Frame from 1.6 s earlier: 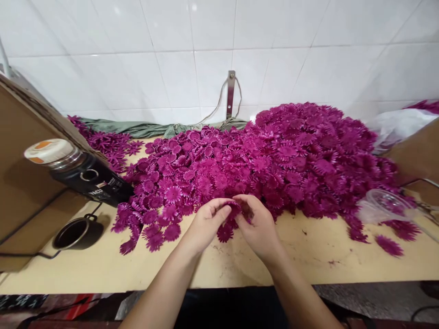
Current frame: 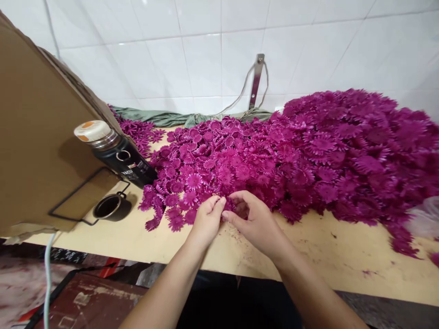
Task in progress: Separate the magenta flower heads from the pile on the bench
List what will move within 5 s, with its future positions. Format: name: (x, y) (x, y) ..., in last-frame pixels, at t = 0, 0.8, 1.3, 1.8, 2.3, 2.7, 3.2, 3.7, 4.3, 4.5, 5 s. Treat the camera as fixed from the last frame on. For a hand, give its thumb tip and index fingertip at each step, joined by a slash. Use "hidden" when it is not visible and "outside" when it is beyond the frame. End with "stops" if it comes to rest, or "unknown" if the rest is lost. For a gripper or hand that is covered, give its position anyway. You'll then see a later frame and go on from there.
small stack of magenta flower heads: (229, 205) (218, 206) (229, 204) (227, 204) (228, 205) (220, 203) (228, 208) (224, 202) (228, 210) (226, 201) (228, 199)
left hand: (230, 198)/(222, 211) (227, 207)/(222, 215) (230, 198)/(225, 215) (231, 207)/(229, 208) (229, 198)/(224, 214) (227, 206)/(222, 216) (236, 212)/(231, 218) (226, 194)/(220, 208) (237, 210)/(233, 213) (235, 202)/(228, 207) (231, 190)/(222, 206)
right hand: (226, 211)/(225, 200) (269, 166)/(272, 156) (231, 200)/(229, 204) (251, 178)/(243, 169) (229, 203)/(227, 207) (253, 171)/(254, 153) (249, 177)/(245, 180) (225, 208)/(223, 200) (266, 161)/(265, 153) (237, 192)/(232, 183) (228, 202)/(227, 194)

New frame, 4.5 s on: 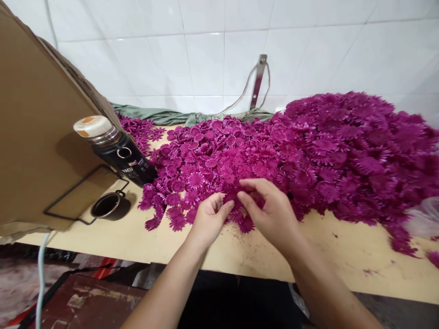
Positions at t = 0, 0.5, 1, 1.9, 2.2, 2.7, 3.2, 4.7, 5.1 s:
small stack of magenta flower heads: (230, 200) (232, 199) (232, 200) (230, 198) (223, 197) (232, 199) (225, 192) (240, 199) (230, 203)
left hand: (240, 202)/(232, 206) (236, 189)/(225, 205) (240, 203)/(231, 214) (240, 200)/(236, 204) (233, 198)/(228, 201) (243, 204)/(239, 189) (231, 193)/(229, 197) (244, 199)/(240, 210) (237, 207)/(233, 216)
right hand: (241, 191)/(237, 183) (232, 202)/(231, 194) (241, 183)/(241, 190) (237, 197)/(238, 194) (241, 193)/(244, 196) (232, 189)/(240, 208) (237, 192)/(242, 174) (245, 194)/(238, 196) (272, 164)/(274, 150)

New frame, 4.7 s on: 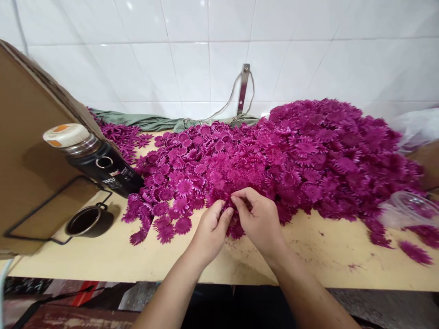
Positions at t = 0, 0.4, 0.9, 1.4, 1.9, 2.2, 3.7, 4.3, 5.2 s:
small stack of magenta flower heads: (229, 205) (219, 209) (226, 207) (231, 199) (223, 190) (188, 162) hidden hidden hidden
magenta flower head: hidden hidden hidden hidden (222, 224) (218, 234) (223, 225) stops
magenta flower head: hidden hidden hidden hidden hidden hidden (245, 180) (229, 173) (235, 175)
left hand: (233, 204)/(230, 216) (226, 213)/(222, 222) (226, 199)/(220, 220) (234, 206)/(236, 197) (221, 181)/(217, 188) (194, 154)/(188, 161) (248, 171)/(226, 189) (230, 175)/(220, 177) (236, 182)/(238, 174)
right hand: (234, 198)/(227, 201) (259, 168)/(260, 154) (228, 207)/(226, 200) (233, 203)/(230, 206) (228, 202)/(228, 203) (227, 238)/(229, 249) (256, 178)/(256, 187) (231, 178)/(241, 190) (239, 165)/(252, 180)

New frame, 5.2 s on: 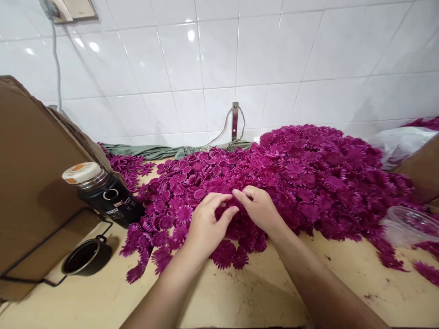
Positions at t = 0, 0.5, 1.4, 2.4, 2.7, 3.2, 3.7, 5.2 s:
magenta flower head: (231, 199) (207, 184) hidden hidden hidden hidden hidden hidden
left hand: (232, 206)/(233, 199) (208, 180)/(206, 186) (226, 186)/(225, 192) (208, 178)/(211, 183) (212, 194)/(220, 183) (245, 201)/(245, 203) (212, 193)/(213, 180) (262, 209)/(265, 207)
right hand: (234, 190)/(248, 203) (245, 206)/(246, 209) (244, 209)/(249, 214) (246, 214)/(254, 227) (252, 195)/(243, 193) (246, 196)/(252, 211) (248, 202)/(258, 213) (265, 201)/(270, 218)

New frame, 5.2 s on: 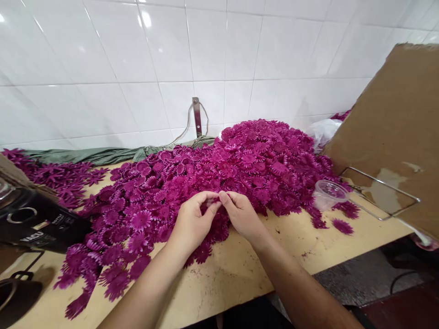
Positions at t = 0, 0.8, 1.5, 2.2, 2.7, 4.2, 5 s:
magenta flower head: hidden hidden hidden (213, 209) (211, 211) (202, 223) (204, 225)
left hand: (217, 201)/(221, 198) (179, 199)/(185, 184) (179, 180)/(179, 184) (213, 211)/(216, 209) (202, 207)/(204, 205) (193, 218)/(198, 223) (160, 214)/(170, 201)
right hand: (219, 192)/(226, 207) (228, 207)/(233, 214) (213, 222)/(226, 232) (212, 202)/(222, 218) (207, 213)/(215, 229) (197, 220)/(203, 225) (199, 223)/(205, 220)

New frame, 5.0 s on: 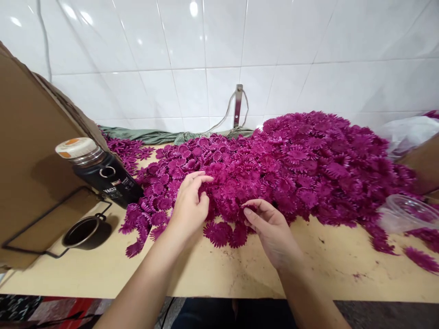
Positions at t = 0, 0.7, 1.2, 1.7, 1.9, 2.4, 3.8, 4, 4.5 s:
magenta flower head: (246, 211) (238, 212) (247, 224) (245, 213) (244, 211) (243, 212) hidden hidden hidden
left hand: (202, 192)/(212, 182) (226, 196)/(230, 201) (190, 172)/(192, 173) (239, 210)/(244, 212) (236, 208)/(240, 204) (236, 205)/(242, 214) (180, 186)/(188, 186) (191, 179)/(197, 175) (188, 165)/(189, 163)
right hand: (244, 208)/(245, 208) (239, 214)/(242, 216) (252, 222)/(254, 230) (249, 210)/(248, 210) (246, 208)/(250, 217) (242, 212)/(247, 222) (266, 201)/(260, 199) (268, 204)/(263, 202) (262, 202)/(257, 199)

